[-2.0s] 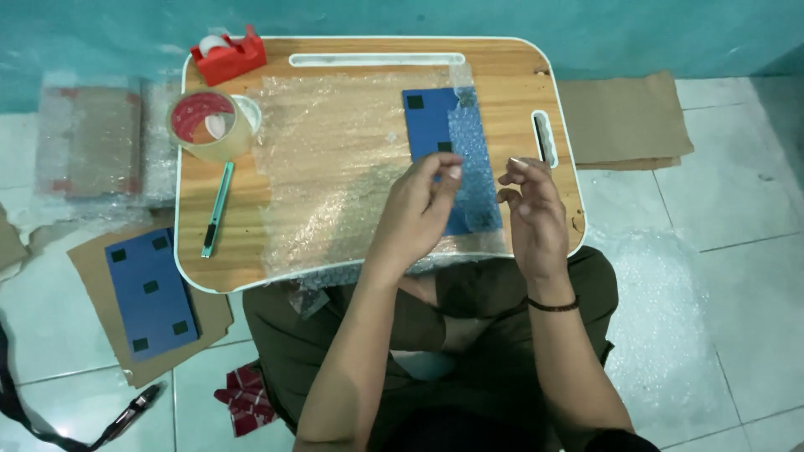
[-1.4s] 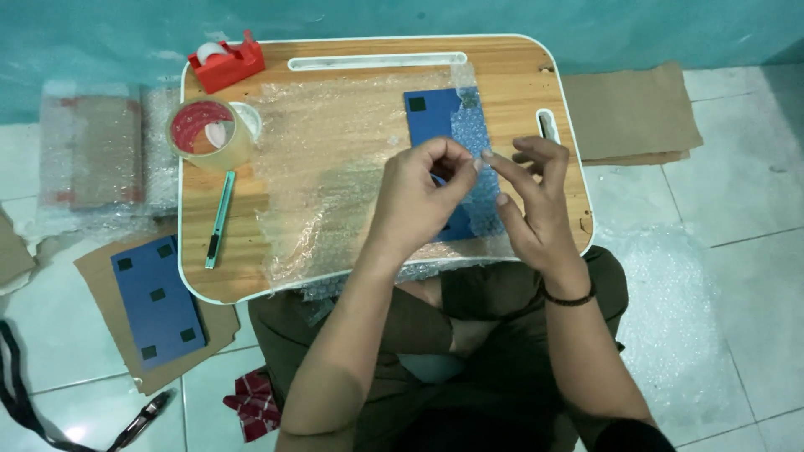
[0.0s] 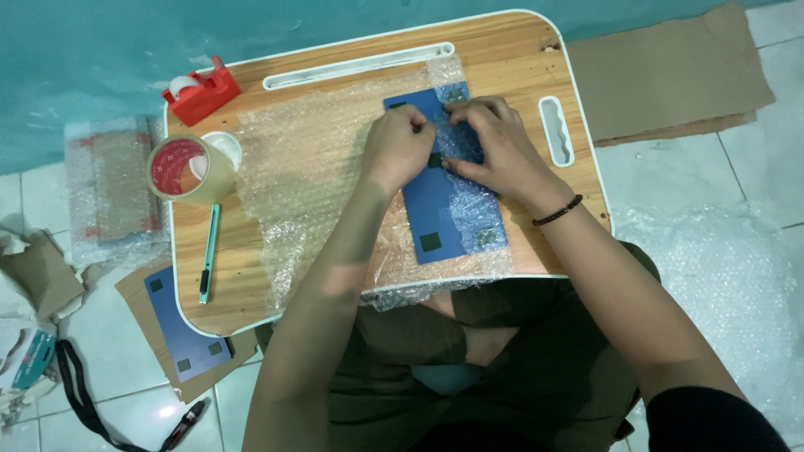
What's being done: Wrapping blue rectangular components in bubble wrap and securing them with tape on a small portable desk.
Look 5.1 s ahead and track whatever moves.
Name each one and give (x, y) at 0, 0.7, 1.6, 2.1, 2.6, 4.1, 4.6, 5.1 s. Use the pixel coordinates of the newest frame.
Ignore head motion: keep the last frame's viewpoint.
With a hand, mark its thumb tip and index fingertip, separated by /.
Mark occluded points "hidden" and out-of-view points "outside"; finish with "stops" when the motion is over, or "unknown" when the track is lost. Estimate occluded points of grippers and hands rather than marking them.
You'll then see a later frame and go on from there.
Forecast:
clear bubble wrap sheet: (371, 186) (371, 186) (371, 186) (371, 186) (371, 186) (371, 215) (486, 172) (508, 181)
left hand: (423, 129)/(427, 138) (431, 127)/(419, 141) (427, 126)/(417, 140) (431, 131)/(405, 133) (422, 133)/(398, 131) (299, 260)/(301, 261) (547, 220)/(526, 205) (545, 209)/(540, 195)
right hand: (443, 162)/(451, 124) (441, 162)/(445, 133) (441, 162)/(445, 132) (441, 163)/(444, 136) (444, 166)/(447, 131) (454, 161)/(453, 117) (490, 144)/(476, 100) (551, 185)/(564, 134)

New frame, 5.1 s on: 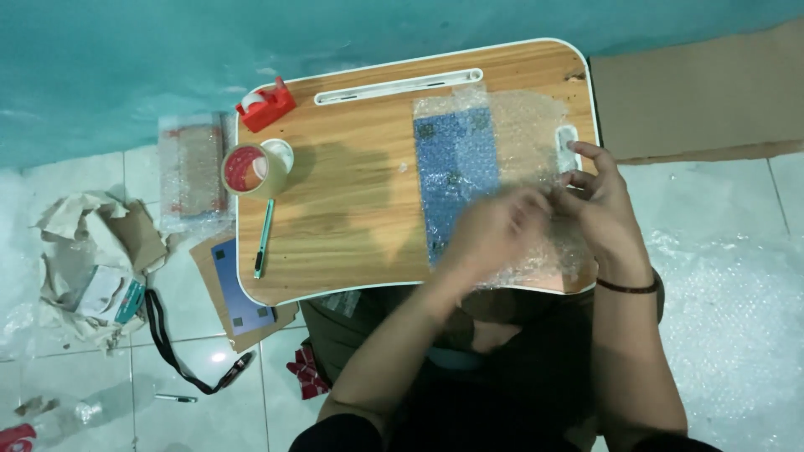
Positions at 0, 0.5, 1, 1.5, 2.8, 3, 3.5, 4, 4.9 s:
blue rectangular plate with black pads: (461, 185) (461, 185) (461, 185) (461, 185) (461, 185) (461, 185) (461, 185) (461, 185) (440, 176)
clear bubble wrap sheet: (500, 188) (496, 187) (498, 182) (492, 172) (380, 181) (382, 183) (389, 187) (389, 189) (371, 179)
left hand: (534, 217)/(534, 203) (453, 119)/(450, 90) (455, 109)/(441, 107) (449, 99)/(452, 95) (289, 200)/(290, 152) (283, 203)/(278, 161) (284, 208)/(273, 183) (303, 272)/(273, 229) (273, 236)/(258, 230)
right hand: (548, 194)/(570, 147) (549, 211)/(593, 157) (562, 232)/(591, 171) (558, 228)/(592, 170) (415, 196)/(445, 141) (418, 179)/(426, 137) (409, 170)/(406, 136) (404, 138)/(400, 112) (395, 85)/(395, 78)

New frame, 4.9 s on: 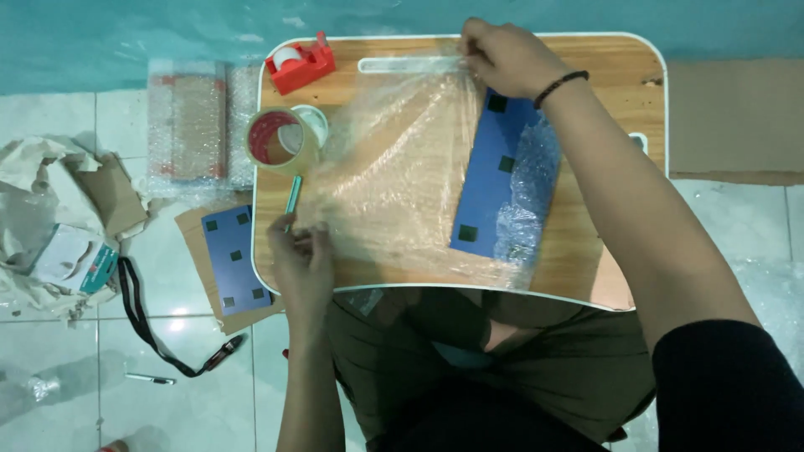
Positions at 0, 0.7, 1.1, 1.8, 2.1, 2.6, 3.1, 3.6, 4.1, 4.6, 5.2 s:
blue rectangular plate with black pads: (507, 173) (499, 184) (484, 221) (490, 209) (492, 205) (486, 217) (484, 230) (488, 225) (487, 221) (487, 221) (485, 240)
clear bubble wrap sheet: (430, 169) (448, 141) (477, 146) (486, 142) (489, 138) (487, 147) (485, 155) (489, 149) (487, 147) (487, 147) (490, 162)
small piece of clear tape: hidden hidden (525, 214) (532, 204) (533, 201) (526, 214) (525, 227) (528, 222) (525, 218) (525, 218) (525, 238)
left hand: (324, 231)/(302, 220) (354, 199)/(353, 203) (367, 128)/(366, 126) (381, 218)/(375, 217) (380, 212)/(375, 210) (378, 238)/(364, 242) (376, 259)/(365, 265) (450, 282)/(441, 220) (414, 193)/(418, 170) (398, 148)/(400, 122) (390, 87)/(380, 52)
right hand: (468, 61)/(470, 53) (530, 90)/(517, 37) (568, 167)/(585, 113) (609, 218)/(642, 166) (596, 232)/(625, 183) (592, 260)/(619, 206) (593, 272)/(615, 213) (549, 280)/(557, 233) (565, 205)/(558, 187) (585, 155)/(579, 131) (610, 68)/(616, 68)

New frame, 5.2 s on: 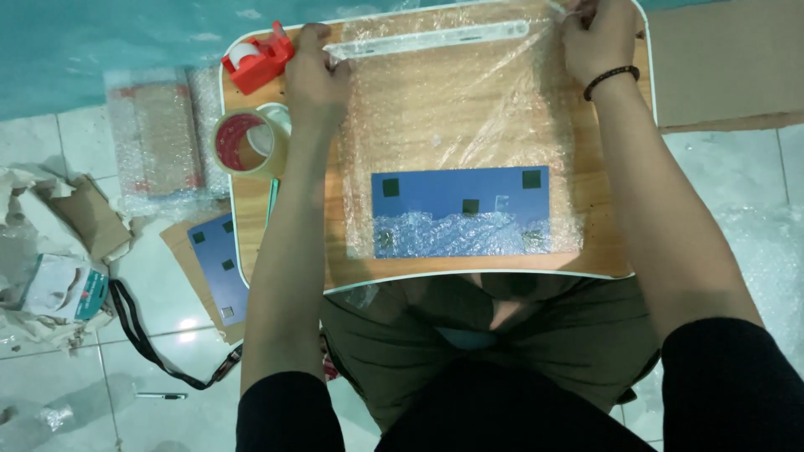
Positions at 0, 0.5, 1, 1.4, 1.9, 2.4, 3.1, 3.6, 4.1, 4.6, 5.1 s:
blue rectangular plate with black pads: (461, 212) (458, 206) (456, 184) (455, 173) (458, 176) (458, 175) (463, 181) (461, 177) (462, 176) (464, 164) (463, 141)
clear bubble wrap sheet: (457, 131) (458, 124) (449, 108) (451, 98) (453, 98) (449, 96) (457, 106) (454, 100) (455, 99) (455, 85) (446, 88)
small piece of clear tape: (502, 205) (498, 200) (496, 179) (498, 176) (500, 173) (502, 170) (503, 174) (501, 170) (502, 169) hidden hidden
left hand: (342, 65)/(325, 30) (342, 94)/(337, 95) (390, 151)/(393, 141) (390, 153)/(391, 133) (387, 165)/(392, 137) (342, 132)/(333, 134) (350, 139)/(343, 148) (380, 168)/(360, 146) (405, 228)/(403, 189) (399, 200)/(394, 178) (377, 150)/(378, 136)
right hand: (571, 14)/(576, 13) (584, 8)/(578, 12) outside outside outside outside (574, 111)/(580, 109) (577, 138)/(581, 133) (514, 221)/(513, 175) (532, 192)/(534, 159) (550, 124)/(535, 113)

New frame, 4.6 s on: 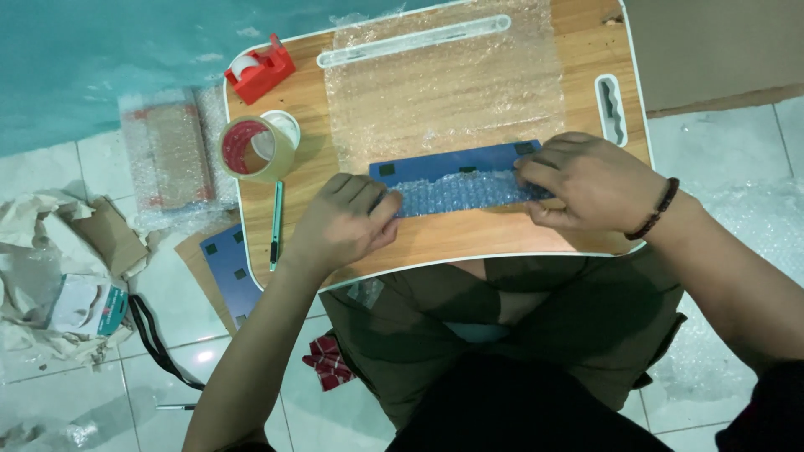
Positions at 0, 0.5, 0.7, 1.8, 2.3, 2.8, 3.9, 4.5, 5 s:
blue rectangular plate with black pads: (460, 180) (457, 158) (448, 156) (429, 151) (439, 153) (439, 153) (421, 66) (411, 67) (413, 57)
clear bubble wrap sheet: (447, 107) (439, 110) (438, 118) (428, 122) (432, 122) (432, 122) (421, 66) (412, 67) (413, 57)
left hand: (400, 216)/(394, 195) (377, 170)/(377, 157) (371, 155)/(373, 149) (431, 158)/(419, 112) (420, 160)/(383, 114) (399, 191)/(371, 136) (349, 68)/(336, 34) (387, 100)/(380, 57) (373, 93)/(377, 60)
right hand: (527, 203)/(527, 171) (539, 138)/(525, 128) (528, 120)/(515, 110) (459, 148)/(454, 98) (466, 148)/(477, 92) (498, 205)/(501, 130) (493, 14)/outside (450, 72)/(452, 25) (472, 58)/(462, 43)

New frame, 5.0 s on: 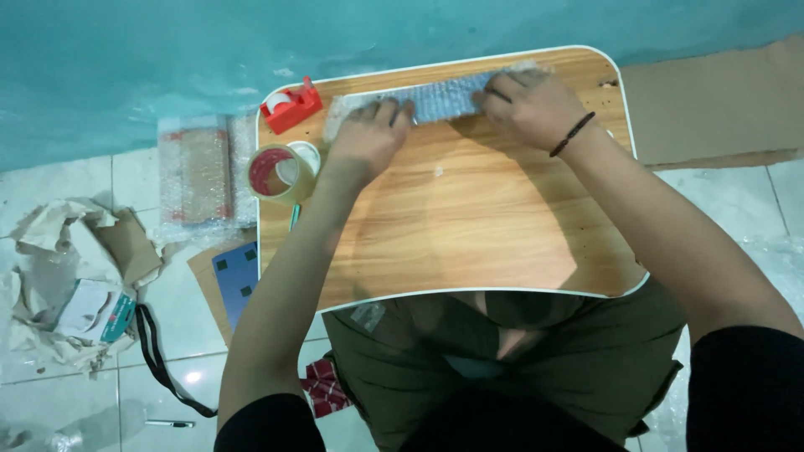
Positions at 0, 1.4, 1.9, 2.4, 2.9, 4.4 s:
blue rectangular plate with black pads: (437, 100) (448, 202) stops
clear bubble wrap sheet: (437, 100) (448, 202) stops
left hand: (398, 128)/(404, 101) (396, 209)/(393, 199) (390, 222)/(388, 218) (436, 211)/(441, 170) (415, 231)/(368, 193) (391, 397)/(386, 358)
right hand: (489, 105)/(482, 92) (527, 196)/(532, 185) (535, 201)/(536, 193) (482, 233)/(470, 186) (509, 233)/(509, 189) (523, 375)/(525, 361)

